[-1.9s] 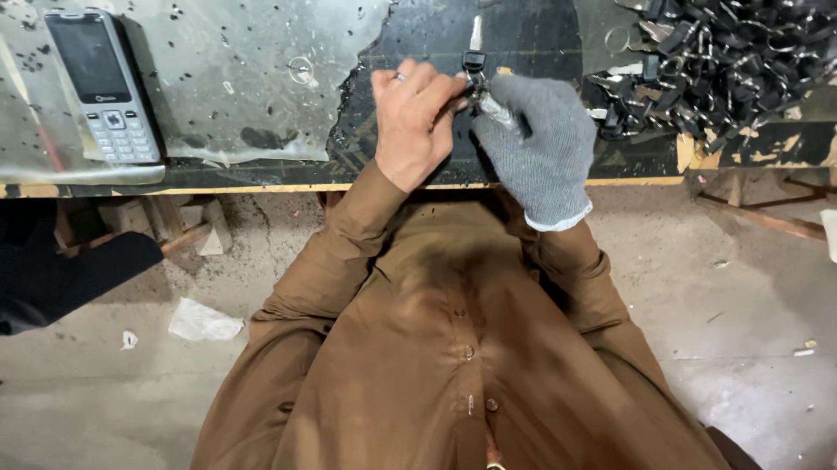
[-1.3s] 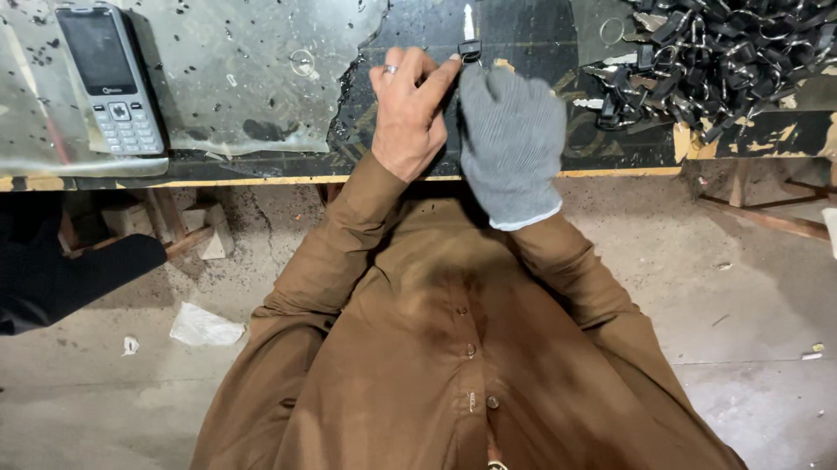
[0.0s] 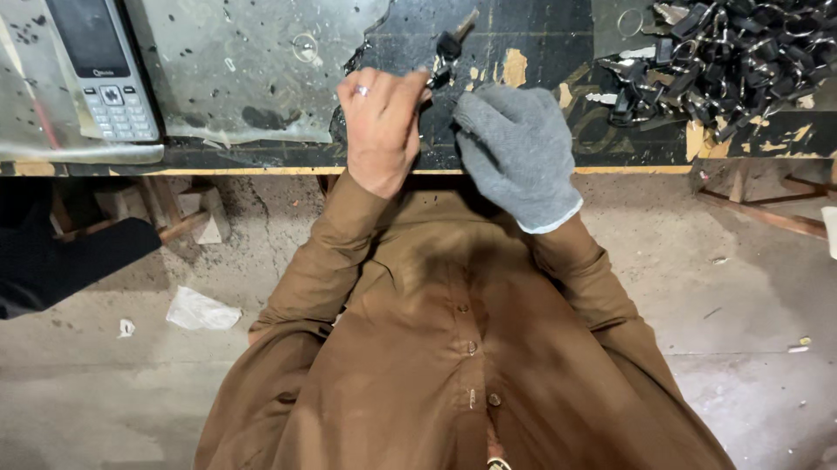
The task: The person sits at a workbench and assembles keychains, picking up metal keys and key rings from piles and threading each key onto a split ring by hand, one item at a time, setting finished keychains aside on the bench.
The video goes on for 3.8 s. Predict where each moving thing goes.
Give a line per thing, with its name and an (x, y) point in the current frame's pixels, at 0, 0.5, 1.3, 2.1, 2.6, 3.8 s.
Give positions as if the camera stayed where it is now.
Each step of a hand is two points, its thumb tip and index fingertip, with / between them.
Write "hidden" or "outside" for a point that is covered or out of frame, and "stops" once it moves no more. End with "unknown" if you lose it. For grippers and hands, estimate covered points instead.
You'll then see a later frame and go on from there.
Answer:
tape-wrapped metal hand tool: hidden hidden (465, 123) (533, 178) (535, 176) (493, 118)
left hand: (423, 96)/(425, 66) (424, 128)/(421, 84) (428, 111)/(432, 89) (406, 76)/(447, 43) unknown
right hand: (463, 139)/(464, 114) (440, 116)/(437, 78) (453, 133)/(467, 92) (496, 177)/(534, 130) (499, 183)/(538, 138) (486, 131)/(495, 99)

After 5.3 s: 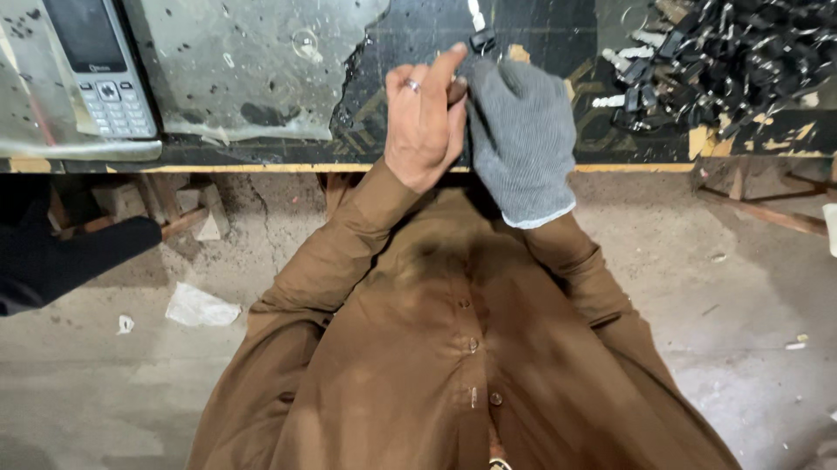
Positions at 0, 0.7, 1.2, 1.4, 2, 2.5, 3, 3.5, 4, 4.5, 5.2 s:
black-headed keys on a ring: (479, 50) (441, 47) (437, 76) (412, 119) hidden hidden hidden hidden hidden hidden hidden
black-headed keys on a ring: hidden hidden hidden hidden (558, 66) (493, 92) (481, 68) (487, 60) (475, 37) (468, 54) (495, 153)
tape-wrapped metal hand tool: hidden (477, 117) (497, 150) (505, 164) (500, 204) (542, 99) (489, 97) (503, 104) (492, 89) (518, 101) (553, 117)
left hand: (457, 95)/(456, 48) (409, 81)/(420, 48) (427, 132)/(423, 83) (396, 112)/(389, 51) (492, 82)/(554, 37) (462, 118)/(489, 91) (451, 101)/(466, 86) (462, 89)/(468, 75) (442, 73)/(459, 48) (443, 102)/(438, 54) (496, 162)/(496, 139)
right hand: (475, 107)/(475, 70) (466, 128)/(473, 100) (451, 127)/(444, 92) (508, 145)/(512, 105) (461, 229)/(486, 167) (507, 104)/(536, 72) (483, 113)/(491, 77) (488, 107)/(501, 71) (483, 108)/(490, 73) (464, 122)/(464, 77) (514, 131)/(546, 56)

